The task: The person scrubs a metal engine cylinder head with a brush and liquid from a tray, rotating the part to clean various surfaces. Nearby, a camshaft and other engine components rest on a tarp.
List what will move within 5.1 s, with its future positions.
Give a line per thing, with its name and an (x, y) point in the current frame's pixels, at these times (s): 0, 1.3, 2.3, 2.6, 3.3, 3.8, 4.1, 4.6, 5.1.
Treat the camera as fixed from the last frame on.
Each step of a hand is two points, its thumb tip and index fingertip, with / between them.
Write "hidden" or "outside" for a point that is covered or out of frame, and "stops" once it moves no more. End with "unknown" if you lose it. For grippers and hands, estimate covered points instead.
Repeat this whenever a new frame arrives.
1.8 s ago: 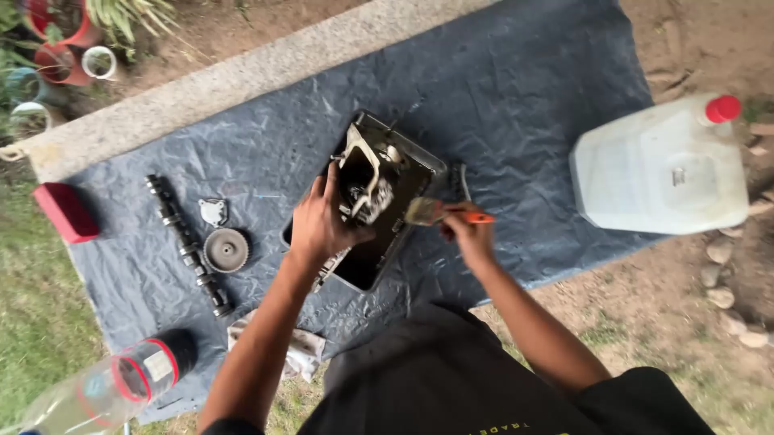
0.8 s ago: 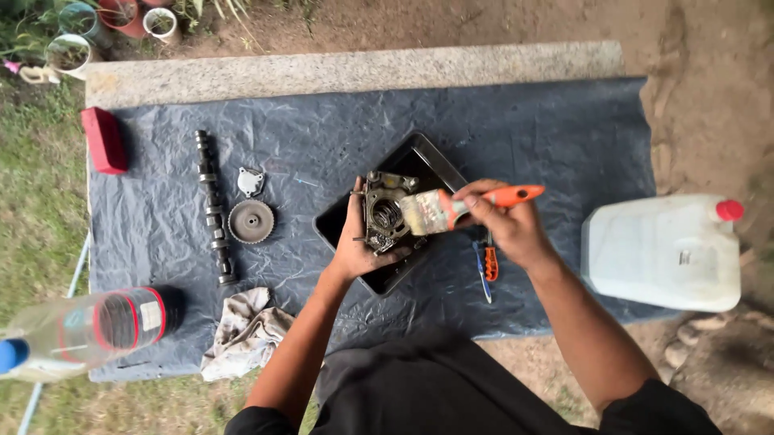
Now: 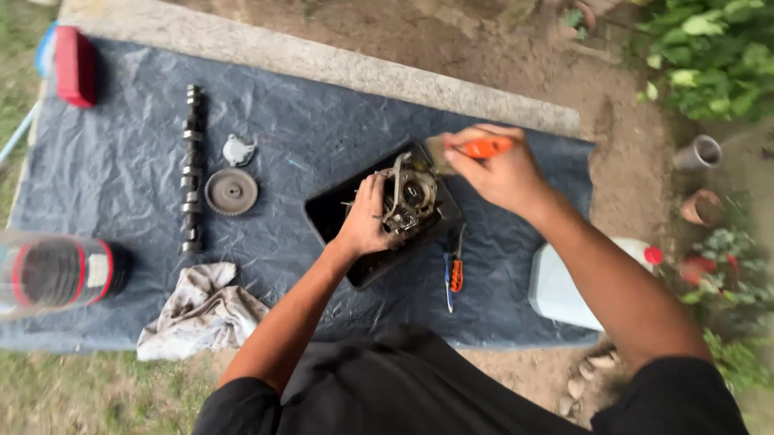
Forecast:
metal engine cylinder head: (406, 198) (413, 186) (414, 198) (413, 193) (412, 182) (411, 179) (409, 171) (413, 174) (421, 181)
orange-handled paintbrush: (464, 151) (470, 181) (483, 165) (480, 175) (479, 196) (495, 209) (462, 223) (485, 205) (510, 184)
left hand: (412, 236)/(389, 174) (420, 228)/(391, 171) (414, 239)/(392, 177) (406, 237)/(393, 168) (418, 227)/(389, 164) (430, 209)/(390, 167) (427, 202)/(385, 162) (424, 212)/(390, 164) (424, 221)/(400, 164)
right hand: (447, 154)/(450, 148) (441, 176)/(456, 185) (451, 158)/(461, 166) (451, 178)/(464, 181) (456, 190)/(467, 196) (480, 196)/(484, 206) (440, 214)/(449, 221) (462, 194)/(468, 200) (495, 172)/(500, 181)

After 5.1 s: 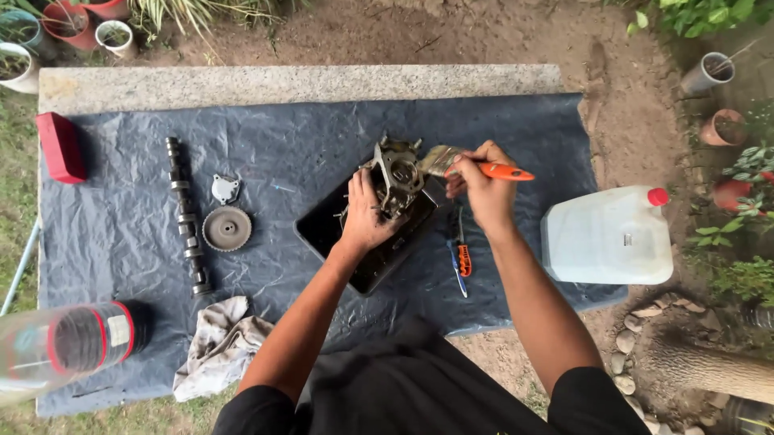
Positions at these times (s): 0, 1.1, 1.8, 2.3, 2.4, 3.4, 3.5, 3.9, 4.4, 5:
metal engine cylinder head: (395, 181) (376, 189) (360, 196) (360, 197) (361, 195) (376, 193) (378, 189) (383, 194) stops
orange-handled paintbrush: (474, 167) (460, 167) (453, 171) (378, 232) (402, 218) (441, 175) (447, 163) (444, 167) (450, 157) (450, 167)
left hand: (408, 219)/(371, 170) (381, 217)/(359, 162) (366, 219)/(358, 175) (347, 208)/(330, 145) (344, 210)/(339, 144) (376, 198)/(360, 139) (373, 193)/(356, 137) (378, 199)/(358, 141) stops
right hand: (457, 158)/(464, 166) (442, 163)/(450, 164) (439, 166)/(443, 166) (367, 236)/(370, 232) (393, 217)/(395, 219) (424, 169)/(428, 177) (433, 154)/(436, 161) (430, 161)/(435, 169) (435, 153)/(438, 159) (434, 160)/(436, 164)

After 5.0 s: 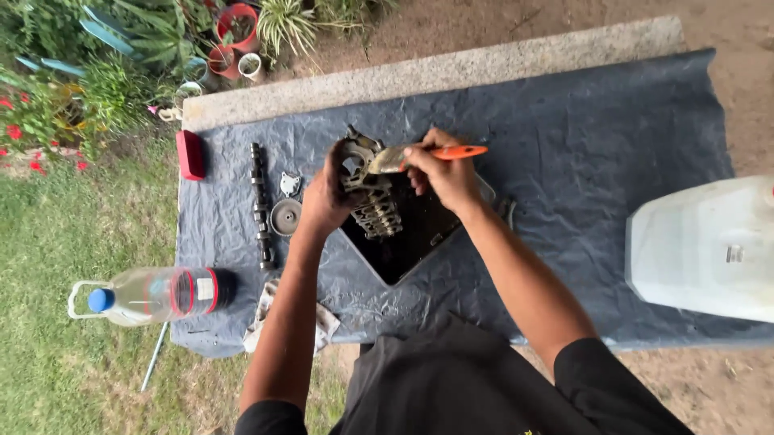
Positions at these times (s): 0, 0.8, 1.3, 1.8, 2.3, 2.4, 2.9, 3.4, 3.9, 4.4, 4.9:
orange-handled paintbrush: (426, 156) (416, 159) (415, 148) (431, 161) (429, 160) (430, 154) (416, 160) (416, 184) (397, 173) (417, 140) (463, 172)
left hand: (368, 192)/(342, 137) (363, 191)/(339, 139) (369, 187)/(343, 136) (366, 195)/(338, 140) (367, 187)/(334, 141) (371, 187)/(337, 145) (362, 189)/(338, 136) (350, 192)/(326, 134) (378, 192)/(329, 145) (377, 185)/(330, 144) (358, 206)/(327, 145)
right hand: (404, 150)/(410, 154) (400, 149)/(405, 154) (400, 146)/(405, 149) (412, 153)/(416, 160) (412, 146)/(420, 160) (415, 138)/(421, 158) (395, 155)/(406, 160) (397, 177)/(402, 183) (382, 162)/(386, 168) (396, 134)/(401, 135) (452, 173)/(461, 169)

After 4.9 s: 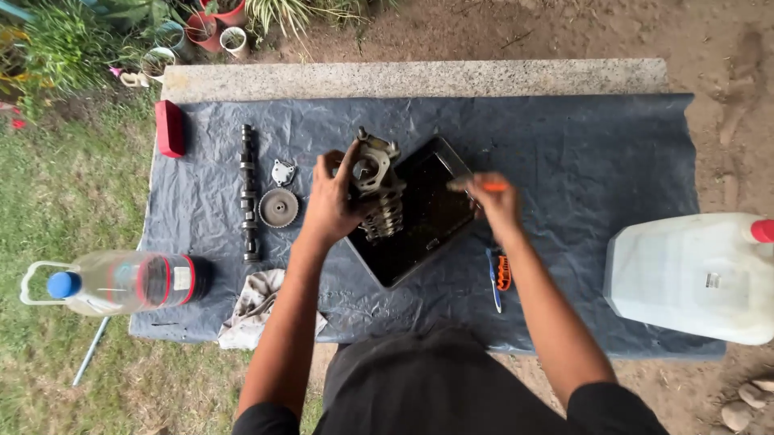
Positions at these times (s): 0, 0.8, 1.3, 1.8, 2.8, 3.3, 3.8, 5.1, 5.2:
metal engine cylinder head: (376, 187) (373, 195) (394, 207) (412, 229) (400, 183) (377, 194) (371, 201) (384, 201) (386, 202)
orange-handled paintbrush: (478, 185) (473, 273) (473, 270) (473, 270) (473, 270) (473, 270) (474, 269) (442, 201) (446, 203)
left hand: (377, 209)/(355, 142) (387, 201)/(346, 150) (392, 236)/(390, 171) (358, 285)/(366, 243) (396, 218)/(383, 127) (376, 210)/(361, 146) (365, 215)/(342, 155) (362, 143)/(353, 136) (365, 149)/(361, 140)
right hand: (468, 184)/(475, 181) (475, 272)/(478, 275) (445, 240)/(411, 259) (452, 201)/(439, 210) (393, 206)/(421, 171) (422, 216)/(438, 191) (473, 260)/(484, 266) (433, 201)/(441, 192) (425, 197)/(432, 192)

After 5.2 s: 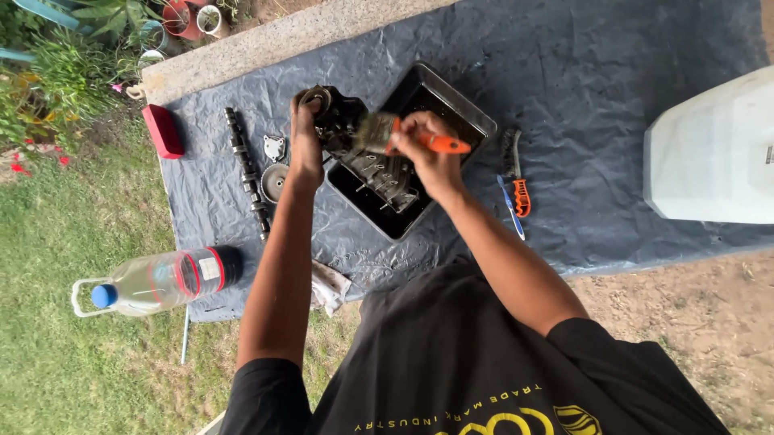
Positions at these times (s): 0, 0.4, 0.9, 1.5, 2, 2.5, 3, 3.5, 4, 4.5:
metal engine cylinder head: (359, 152) (361, 153) (362, 155) (381, 140) (395, 120) (385, 161) (386, 176) stops
orange-handled paintbrush: (411, 138) (431, 126) (438, 126) (421, 129) (442, 118) (450, 155) (454, 150) (443, 117) (454, 130) (442, 101)
left hand: (316, 100)/(315, 92) (316, 99)/(318, 91) (325, 99)/(326, 84) (356, 121)/(324, 95) (378, 122)/(379, 133) (383, 139)/(380, 143) (383, 149)/(382, 154) (388, 165)/(389, 166) (388, 163)/(390, 164) (385, 157)/(387, 158)
right hand: (388, 138)/(396, 129) (417, 118)/(417, 112) (430, 119)/(422, 115) (406, 119)/(402, 114) (424, 101)/(423, 106) (440, 156)/(440, 145) (443, 145)/(445, 142) (436, 113)/(433, 118) (445, 125)/(445, 132) (432, 100)/(433, 106)

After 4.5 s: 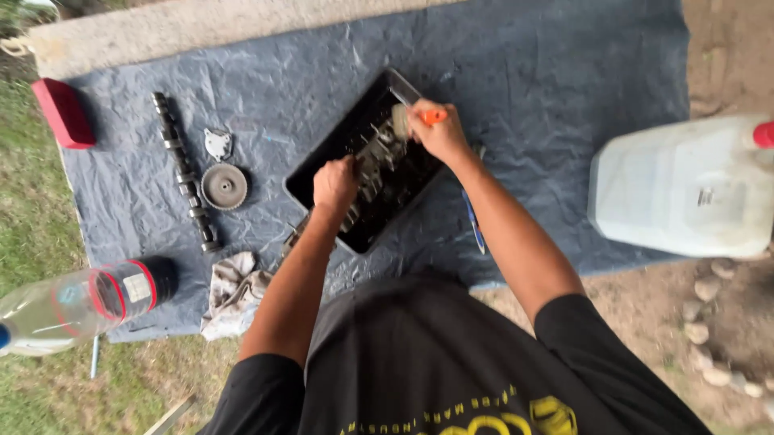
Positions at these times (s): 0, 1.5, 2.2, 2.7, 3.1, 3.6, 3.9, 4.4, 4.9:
metal engine cylinder head: (353, 187) (352, 193) (354, 191) (346, 187) (347, 185) (339, 182) stops
orange-handled paintbrush: (418, 118) (404, 167) (419, 127) (438, 129) (427, 140) (416, 131) (411, 143) (423, 142) (412, 143)
right hand: (407, 115)/(407, 122) (403, 170)/(404, 170) (411, 125)/(414, 129) (433, 122)/(436, 129) (420, 134)/(418, 134) (407, 125)/(408, 133) (398, 141)/(400, 147) (416, 135)/(411, 125) (404, 144)/(400, 138)

